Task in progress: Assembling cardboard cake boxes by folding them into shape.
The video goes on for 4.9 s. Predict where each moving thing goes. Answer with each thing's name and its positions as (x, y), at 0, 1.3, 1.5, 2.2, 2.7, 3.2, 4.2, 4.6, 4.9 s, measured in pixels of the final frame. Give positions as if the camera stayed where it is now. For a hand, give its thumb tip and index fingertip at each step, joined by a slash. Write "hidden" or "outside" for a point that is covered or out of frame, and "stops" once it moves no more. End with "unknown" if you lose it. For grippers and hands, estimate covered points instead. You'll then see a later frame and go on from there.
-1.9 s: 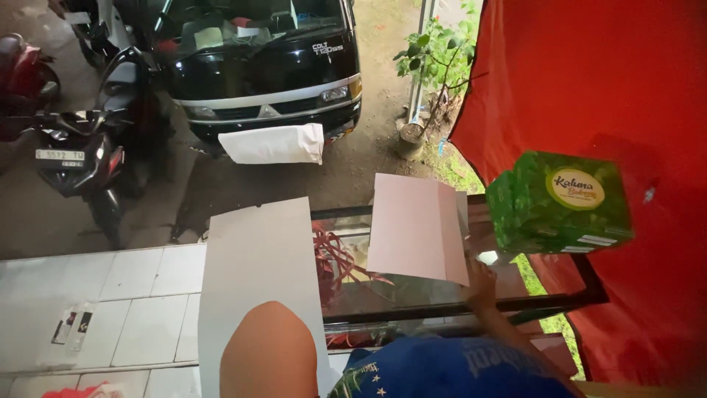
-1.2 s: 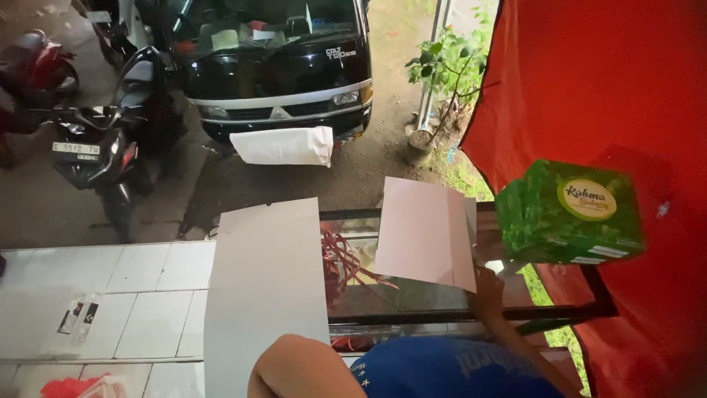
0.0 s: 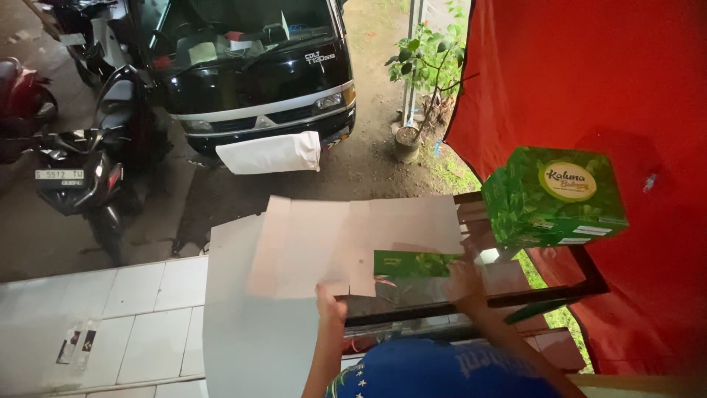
green and white cardboard cake box blank: (359, 245) (378, 276) (379, 274) (377, 276) (380, 272) (379, 274) (365, 240) (363, 239) (369, 239)
left hand: (320, 281)/(327, 273) (374, 324)/(376, 311) (394, 333)/(379, 296) (346, 340)/(347, 322) (350, 315)/(347, 304) (353, 329)/(349, 310) (309, 283)/(313, 269) (304, 285)/(307, 275) (308, 294)/(311, 275)
right hand: (445, 283)/(450, 263) (386, 307)/(387, 294) (383, 303)/(385, 286) (383, 312)/(383, 291) (376, 314)/(380, 309) (377, 317)/(371, 307) (341, 274)/(338, 270) (331, 276)/(329, 273) (336, 271)/(333, 267)

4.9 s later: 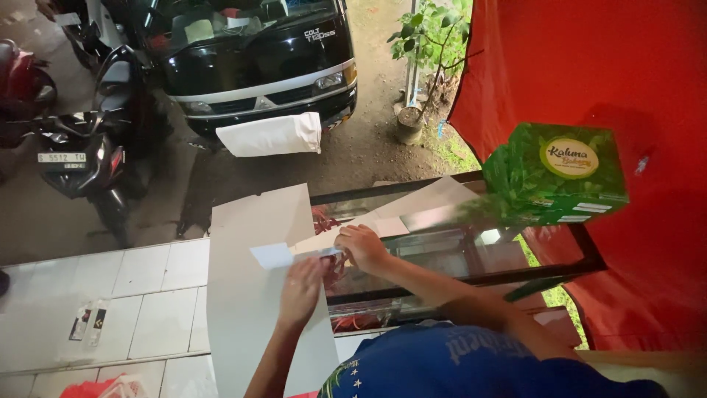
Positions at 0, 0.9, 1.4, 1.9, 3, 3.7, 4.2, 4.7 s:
green and white cardboard cake box blank: (376, 221) (373, 220) (350, 223) (355, 233) (357, 206) (352, 226) (367, 229) (368, 227)
left hand: (314, 277)/(317, 257) (284, 257)/(267, 235) (304, 236)/(274, 220) (320, 245)/(310, 237) (307, 242)/(309, 238) (296, 253)/(234, 243) (331, 232)/(299, 204) (333, 235)/(333, 240)
right hand: (342, 254)/(339, 249) (348, 245)/(347, 243) (355, 229)/(352, 218) (336, 242)/(328, 223) (346, 235)/(340, 218) (410, 214)/(415, 217) (427, 206)/(427, 203) (429, 201)/(428, 197)

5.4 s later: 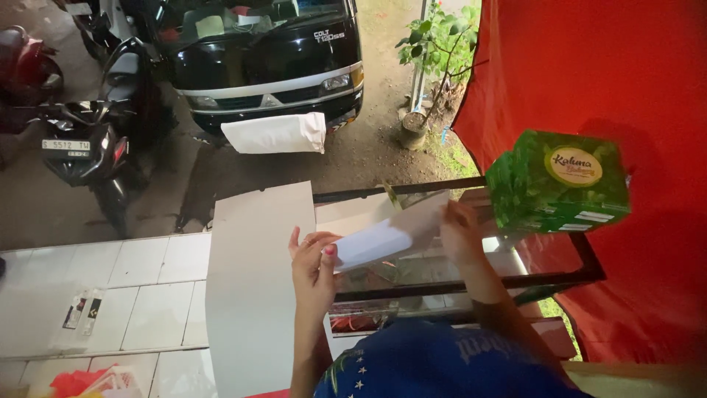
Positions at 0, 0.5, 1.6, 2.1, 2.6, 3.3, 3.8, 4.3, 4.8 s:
green and white cardboard cake box blank: (381, 230) (381, 222) (399, 229) (374, 219) (384, 211) (359, 219) (375, 208) (378, 210) (387, 213)
left hand: (332, 244)/(345, 242) (335, 246)/(289, 229) (363, 251)/(364, 245) (343, 248)/(347, 241) (347, 250)/(352, 255) (325, 246)/(334, 253) (330, 249)/(319, 250) (335, 252)/(292, 245) (345, 255)/(295, 241)
right hand: (445, 210)/(442, 217) (455, 216)/(460, 205) (463, 206)/(466, 204) (428, 226)/(426, 214) (435, 213)/(428, 215) (410, 227)/(409, 234) (419, 222)/(417, 228) (433, 224)/(428, 221) (445, 223)/(435, 211)

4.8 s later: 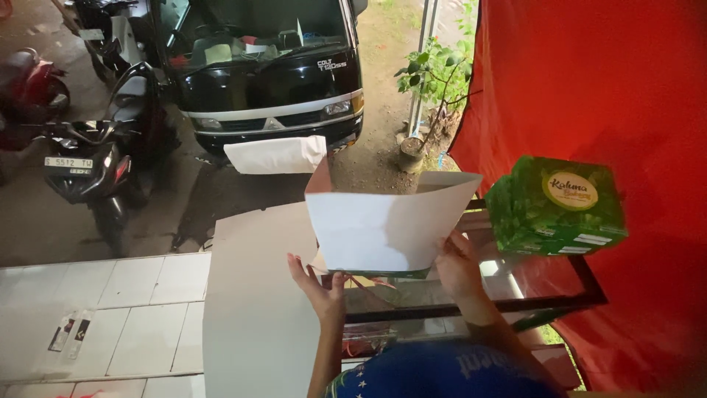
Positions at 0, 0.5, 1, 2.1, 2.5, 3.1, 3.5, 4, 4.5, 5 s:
green and white cardboard cake box blank: (384, 229) (400, 229) (415, 214) (417, 228) (372, 306) (370, 309) (369, 294) (371, 293) (371, 288) (366, 263)
left hand: (342, 270)/(293, 255) (376, 294)/(378, 285) (369, 277)/(369, 273) (337, 282)/(324, 268) (305, 290)/(335, 281) (337, 316)/(346, 302) (345, 297)/(348, 299) (344, 285)/(344, 281) (350, 284)/(340, 287) (326, 248)/(333, 261)
right hand: (441, 240)/(432, 228) (458, 236)/(453, 221) (464, 223)/(458, 217) (465, 234)/(464, 220) (439, 292)/(430, 293) (428, 308)/(431, 310) (427, 313)/(417, 297) (429, 321)/(420, 297) (429, 331)/(418, 332) (403, 249)/(397, 244)

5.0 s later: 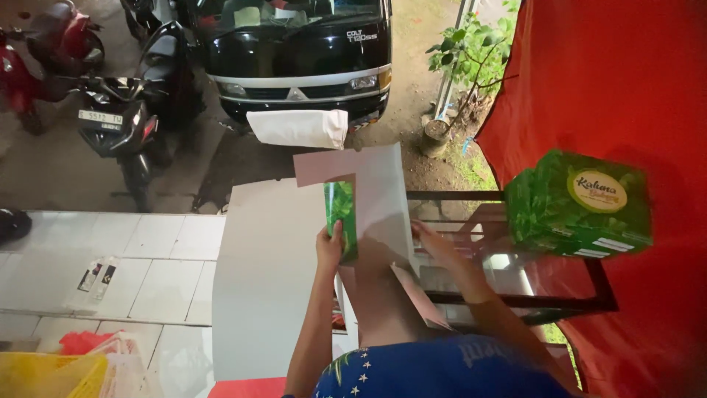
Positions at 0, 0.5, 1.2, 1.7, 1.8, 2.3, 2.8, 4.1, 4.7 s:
left hand: (338, 222)/(343, 235) (324, 201)/(340, 204) (319, 196)/(332, 200) (339, 218)/(349, 216) (335, 213)/(345, 209) (298, 200)/(313, 194) (304, 187)/(310, 183) (325, 197)/(334, 195) (380, 214)/(371, 207)
right hand: (415, 231)/(409, 226) (403, 215)/(398, 211) (405, 215)/(399, 208) (413, 211)/(408, 209) (411, 213)/(407, 210) (410, 218)/(404, 215) (400, 224)/(397, 221) (395, 217)/(421, 180) (387, 228)/(399, 190)

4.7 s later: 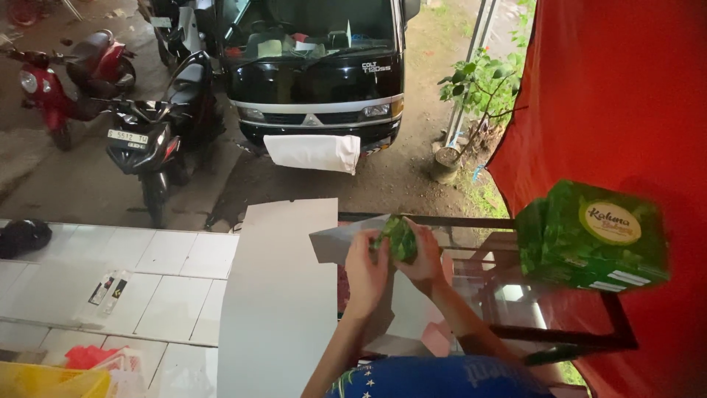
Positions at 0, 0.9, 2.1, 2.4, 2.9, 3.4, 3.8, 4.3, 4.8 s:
green and white cardboard cake box blank: (387, 271) (382, 264) (374, 275) (368, 283) (367, 282) (372, 268) (367, 271) (360, 271) (362, 267)
left hand: (386, 241)/(378, 234) (392, 252)/(391, 247) (405, 257)/(404, 251) (401, 256)/(399, 250) (398, 257)/(403, 254) (430, 285)/(415, 255) (430, 283)/(420, 262) (410, 264)/(407, 262) (406, 260)/(403, 258)
right hand: (394, 254)/(407, 218) (418, 242)/(423, 241) (415, 245)/(415, 244) (414, 253)/(418, 251) (409, 275)/(416, 264) (409, 256)/(425, 254) (401, 259)/(418, 257) (414, 265)/(417, 247) (428, 289)/(428, 272)

